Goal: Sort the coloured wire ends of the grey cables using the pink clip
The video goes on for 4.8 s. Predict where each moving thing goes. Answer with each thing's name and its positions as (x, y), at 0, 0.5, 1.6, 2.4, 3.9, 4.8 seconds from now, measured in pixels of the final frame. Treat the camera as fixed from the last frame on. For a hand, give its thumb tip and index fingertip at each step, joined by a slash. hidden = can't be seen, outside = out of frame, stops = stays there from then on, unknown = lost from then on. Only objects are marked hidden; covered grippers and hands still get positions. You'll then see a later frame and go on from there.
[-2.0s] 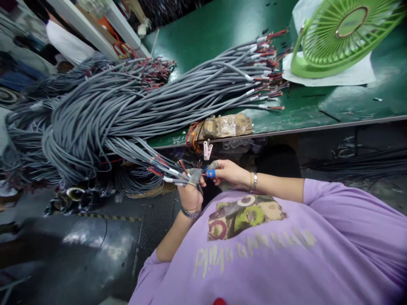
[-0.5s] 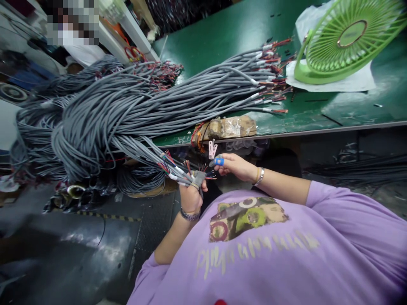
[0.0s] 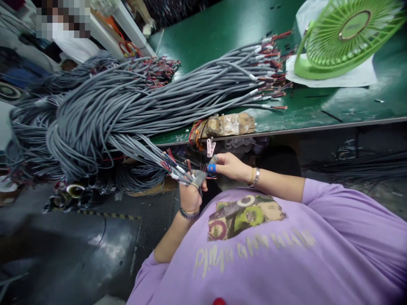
left hand: (204, 173)/(202, 177) (204, 174)/(202, 178) (212, 163)/(210, 167) (209, 166)/(208, 170) (211, 163)/(209, 168) (209, 162)/(208, 166)
right hand: (208, 169)/(211, 170) (208, 164)/(213, 167) (215, 134)/(210, 150) (212, 135)/(205, 148) (215, 131)/(206, 147) (210, 135)/(207, 145)

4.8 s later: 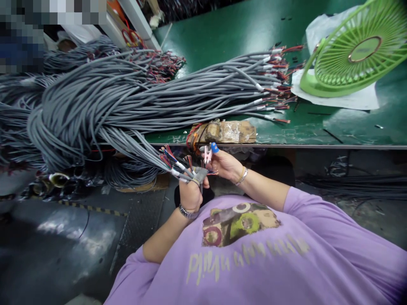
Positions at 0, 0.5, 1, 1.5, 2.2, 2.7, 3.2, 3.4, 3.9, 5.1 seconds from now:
left hand: (205, 169)/(203, 173) (204, 172)/(202, 176) (201, 168)/(200, 173) (202, 169)/(200, 171) (204, 170)/(203, 174) (202, 175)/(201, 179) (214, 181)/(211, 186) (211, 181)/(210, 190) (206, 170)/(206, 176) (207, 178)/(207, 185)
right hand: (209, 140)/(204, 151) (214, 140)/(203, 153) (209, 147)/(204, 152) (213, 143)/(209, 155) (212, 139)/(205, 151) (215, 150)/(208, 164) (206, 177)/(210, 176) (206, 174)/(211, 174) (209, 143)/(204, 156) (207, 175)/(212, 174)

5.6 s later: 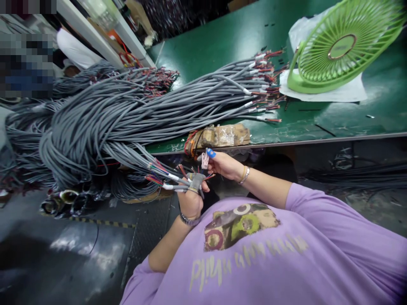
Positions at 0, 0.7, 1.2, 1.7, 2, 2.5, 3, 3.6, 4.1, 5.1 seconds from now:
left hand: (200, 175)/(202, 180) (201, 177)/(203, 182) (200, 175)/(201, 181) (203, 174)/(206, 182) (201, 177)/(202, 184) (194, 170)/(194, 174) (195, 170)/(197, 175) (198, 171)/(198, 177) (199, 179)/(201, 187) (200, 178)/(202, 184)
right hand: (206, 149)/(203, 160) (209, 146)/(203, 160) (205, 152)/(203, 161) (204, 149)/(203, 158) (210, 148)/(205, 162) (206, 150)/(203, 158) (207, 145)/(201, 157) (209, 143)/(203, 157) (209, 170)/(211, 176) (208, 180)/(207, 176)

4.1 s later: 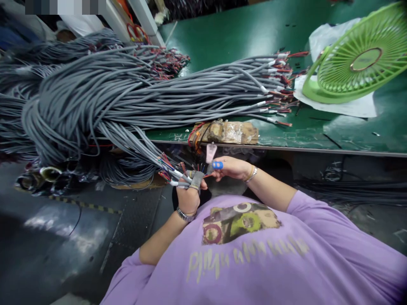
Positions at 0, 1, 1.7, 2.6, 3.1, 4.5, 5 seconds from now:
right hand: (212, 165)/(212, 171) (211, 175)/(208, 171) (206, 170)/(210, 172) (209, 169)/(213, 169) (198, 171)/(203, 173) (205, 175)/(209, 174) (212, 148)/(210, 160)

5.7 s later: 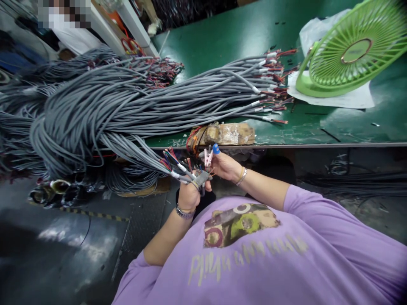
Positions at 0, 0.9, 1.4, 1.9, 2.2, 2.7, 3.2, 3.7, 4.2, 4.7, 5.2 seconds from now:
left hand: (207, 173)/(209, 179) (205, 172)/(207, 178) (206, 172)/(208, 180) (203, 177)/(208, 186) (203, 177)/(207, 186) (207, 180)/(210, 189) (200, 176)/(205, 185) (205, 172)/(209, 180) (204, 173)/(208, 179) stops
right hand: (211, 142)/(205, 158) (213, 148)/(210, 158) (211, 143)/(206, 156) (211, 173)/(210, 174) (208, 176)/(212, 175) (206, 175)/(210, 176) (209, 173)/(211, 174) (213, 146)/(206, 160) (210, 144)/(206, 157) stops

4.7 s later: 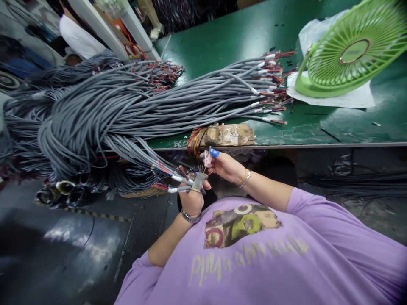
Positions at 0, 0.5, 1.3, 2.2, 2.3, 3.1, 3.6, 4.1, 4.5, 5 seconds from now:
right hand: (210, 148)/(204, 157) (209, 146)/(206, 155) (213, 144)/(204, 158) (208, 147)/(205, 157) (209, 147)/(206, 157) (211, 146)/(206, 157) (208, 171)/(210, 173) (206, 182)/(209, 181) (204, 182)/(208, 183) (198, 179)/(202, 177)

